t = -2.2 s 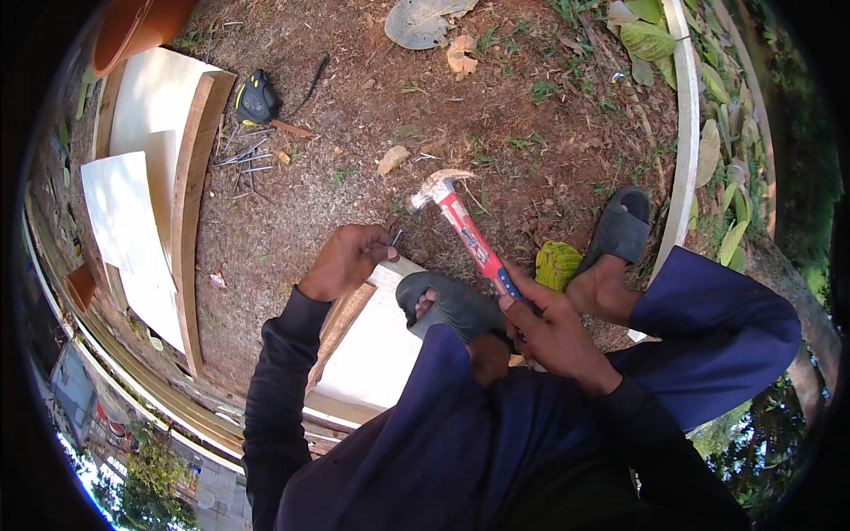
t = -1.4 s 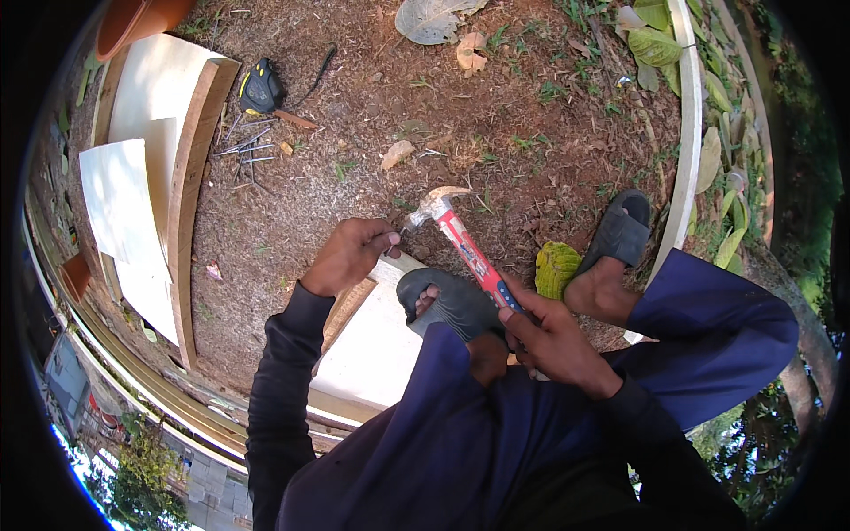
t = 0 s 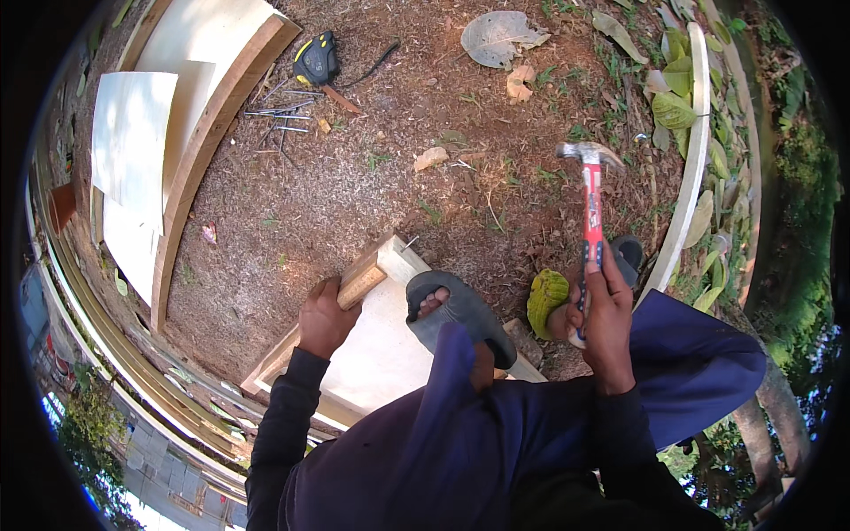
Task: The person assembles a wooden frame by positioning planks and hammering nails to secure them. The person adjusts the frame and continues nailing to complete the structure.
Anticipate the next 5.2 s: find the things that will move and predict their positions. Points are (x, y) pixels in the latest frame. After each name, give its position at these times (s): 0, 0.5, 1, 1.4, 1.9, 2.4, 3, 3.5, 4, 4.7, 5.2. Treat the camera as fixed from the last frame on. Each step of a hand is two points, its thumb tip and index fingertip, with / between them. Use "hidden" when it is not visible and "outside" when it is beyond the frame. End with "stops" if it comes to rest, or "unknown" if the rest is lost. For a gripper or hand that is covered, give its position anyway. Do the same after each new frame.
red-handled claw hammer: (592, 219) (630, 198) (536, 238) (529, 245) (491, 266) (603, 206) (467, 282) (430, 153) (422, 146) (409, 136) (409, 136)
left hand: (358, 300)/(341, 278) (357, 301)/(342, 281) (360, 297)/(343, 274) (360, 301)/(343, 275) (360, 301)/(343, 278) (359, 303)/(342, 279) (361, 300)/(344, 274) (374, 302)/(358, 280) (375, 289)/(368, 280) (353, 297)/(323, 277) (444, 370)/(430, 394)
right hand: (590, 266)/(593, 237) (615, 236)/(624, 211) (578, 272)/(583, 243) (580, 277)/(584, 249) (513, 318)/(507, 287) (599, 254)/(595, 226) (495, 324)/(494, 290) (493, 169)/(465, 136) (299, 208)/(280, 203) (280, 348)/(274, 333) (323, 322)/(305, 296)

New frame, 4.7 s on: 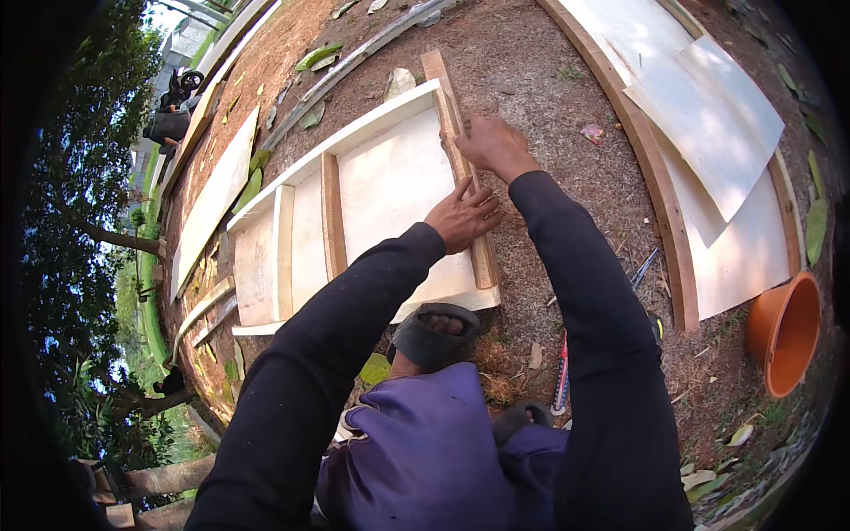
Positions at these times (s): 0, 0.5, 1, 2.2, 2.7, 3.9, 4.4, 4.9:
short brown wooden crosspiece: (333, 219) (333, 219) (341, 234) (328, 238) (316, 239) (300, 235) stops
left hand: (470, 233)/(499, 216) (363, 264)/(345, 241) (364, 261)/(343, 240) (367, 269)/(350, 261) (357, 254)/(344, 264) (318, 194)/(324, 184) (244, 199)/(249, 180) (393, 182)/(364, 145)
right hand: (461, 141)/(475, 136) (462, 194)/(491, 186) (486, 218)/(507, 199) (496, 216)/(518, 202) stops

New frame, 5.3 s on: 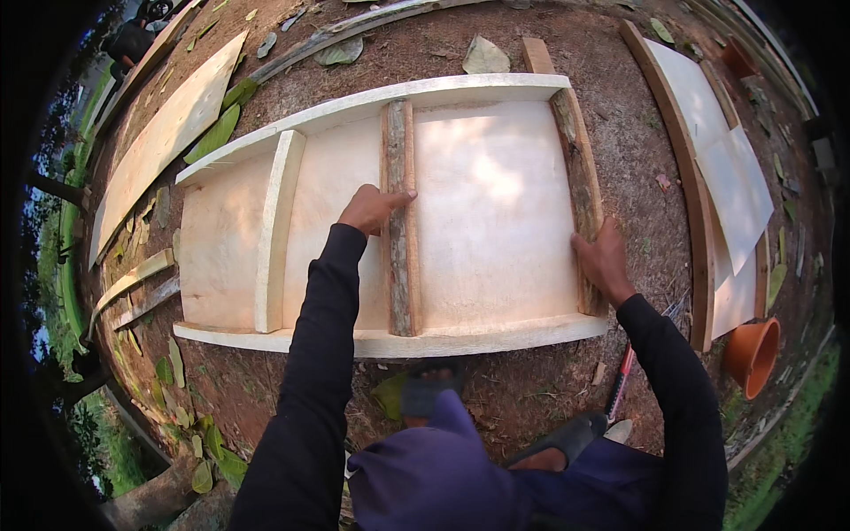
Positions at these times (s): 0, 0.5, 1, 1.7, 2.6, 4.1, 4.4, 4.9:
short brown wooden crosspiece: (401, 219) (403, 218) (397, 215) (399, 233) (395, 234) (223, 277) stops
short pale wooden crosspiece: (276, 231) (276, 231) (276, 231) (276, 231) (276, 231) (276, 231) (278, 251) (352, 232)
left hand: (410, 195)/(385, 207) (418, 204)/(376, 199) (409, 192)/(388, 205) (407, 209)/(406, 217) (407, 226)/(380, 222) (283, 278)/(254, 257) (298, 289)/(272, 255) (370, 277)/(345, 234)

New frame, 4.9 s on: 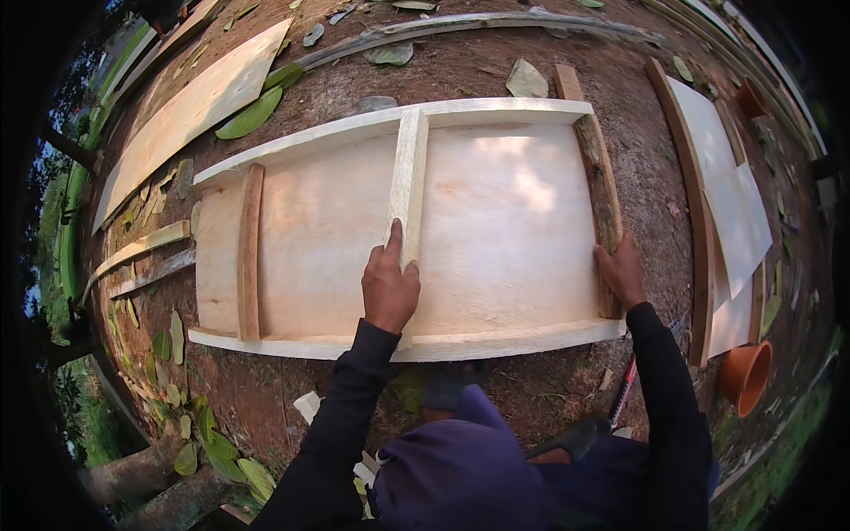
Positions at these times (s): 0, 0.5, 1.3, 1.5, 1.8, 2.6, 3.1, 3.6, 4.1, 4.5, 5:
short brown wooden crosspiece: (250, 252) (250, 252) (250, 252) (250, 252) (250, 252) (245, 255) (262, 238) (302, 243) (312, 241) stops
short pale wooden crosspiece: (405, 219) (444, 223) (471, 224) stops
left hand: (410, 266)/(392, 222) (446, 268)/(430, 221) (477, 261)/(458, 216) (470, 261)/(450, 220) (472, 261)/(451, 223) (278, 262)/(246, 249) (271, 283)/(254, 274) (313, 277)/(312, 279) (328, 268)/(329, 274) (334, 266)/(321, 265) (335, 290)/(314, 281)
right hand: (600, 247)/(618, 242) (598, 246)/(618, 242) (596, 245)/(615, 241) (594, 245)/(615, 240) (597, 246)/(617, 242) (602, 248)/(615, 234) (608, 247)/(621, 235) (607, 247)/(621, 238) (614, 245)/(631, 231) (609, 244)/(623, 235) (609, 245)/(622, 233)

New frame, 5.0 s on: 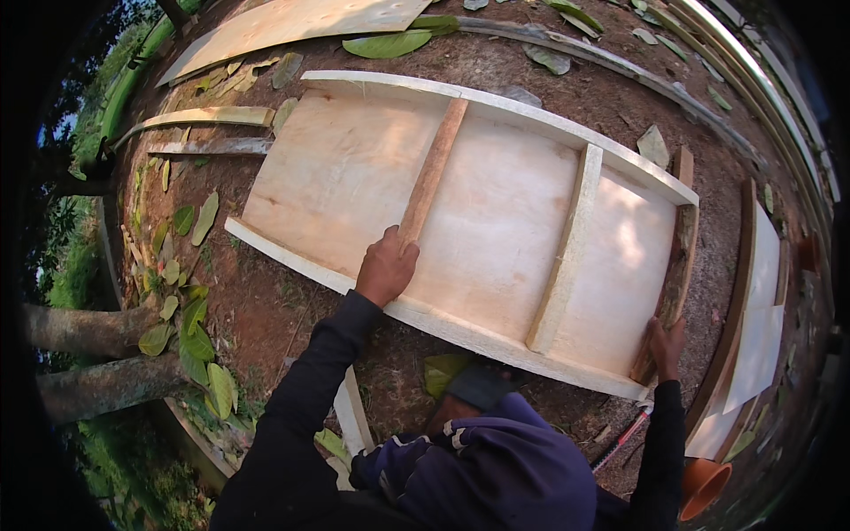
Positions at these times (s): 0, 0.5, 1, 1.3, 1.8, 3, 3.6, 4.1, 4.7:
long pale wooden plank: (352, 414) (352, 414) (352, 414) (352, 414) hidden (353, 422) (337, 422) outside hidden
left hand: (418, 247)/(396, 228) (412, 240)/(394, 219) (409, 238)/(393, 222) (420, 238)/(400, 221) (419, 235)/(395, 218) (362, 410)/(319, 397) (353, 430)/(316, 415) (139, 380)/(87, 318) unknown
right hand: (657, 320)/(670, 315) (654, 320)/(669, 317) (637, 309)/(669, 289) (549, 299)/(591, 270) (533, 288)/(579, 258) (780, 277)/(762, 252) (800, 301)/(790, 276) (799, 315)/(796, 291) (801, 305)/(793, 280)

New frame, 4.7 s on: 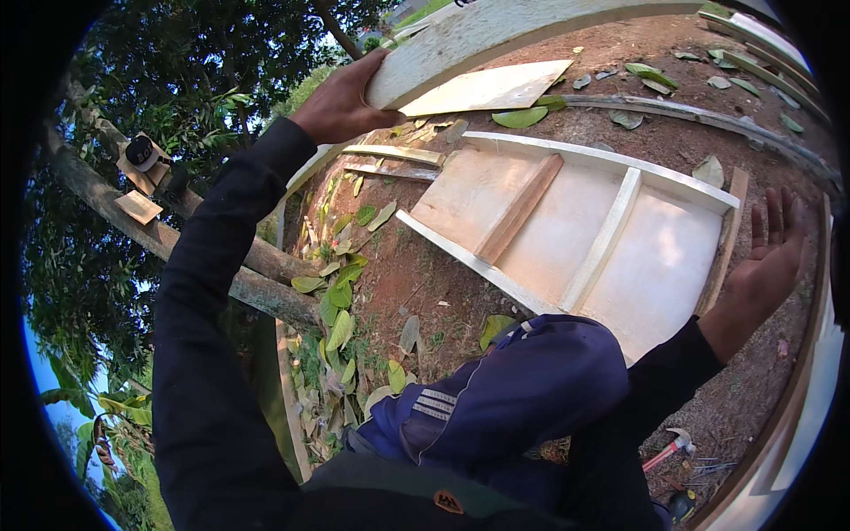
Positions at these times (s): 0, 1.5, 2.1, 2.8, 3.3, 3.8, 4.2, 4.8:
long pale wooden plank: (392, 82) (384, 238) (395, 244) (379, 216) (414, 211) (412, 212) (392, 208) (400, 196)
left hand: (401, 119)/(399, 63) (389, 257)/(404, 245) (397, 257)/(409, 243) (402, 237)/(397, 222) (432, 228)/(428, 219) (435, 224)/(425, 215) (420, 213)/(408, 205) (422, 201)/(410, 197)
right hand: (796, 203)/(791, 196) (455, 305)/(479, 288) (446, 314)/(460, 281) (441, 287)/(449, 262) (406, 294)/(412, 295) (424, 318)/(442, 315) (459, 305)/(468, 292) (504, 255)/(537, 257)

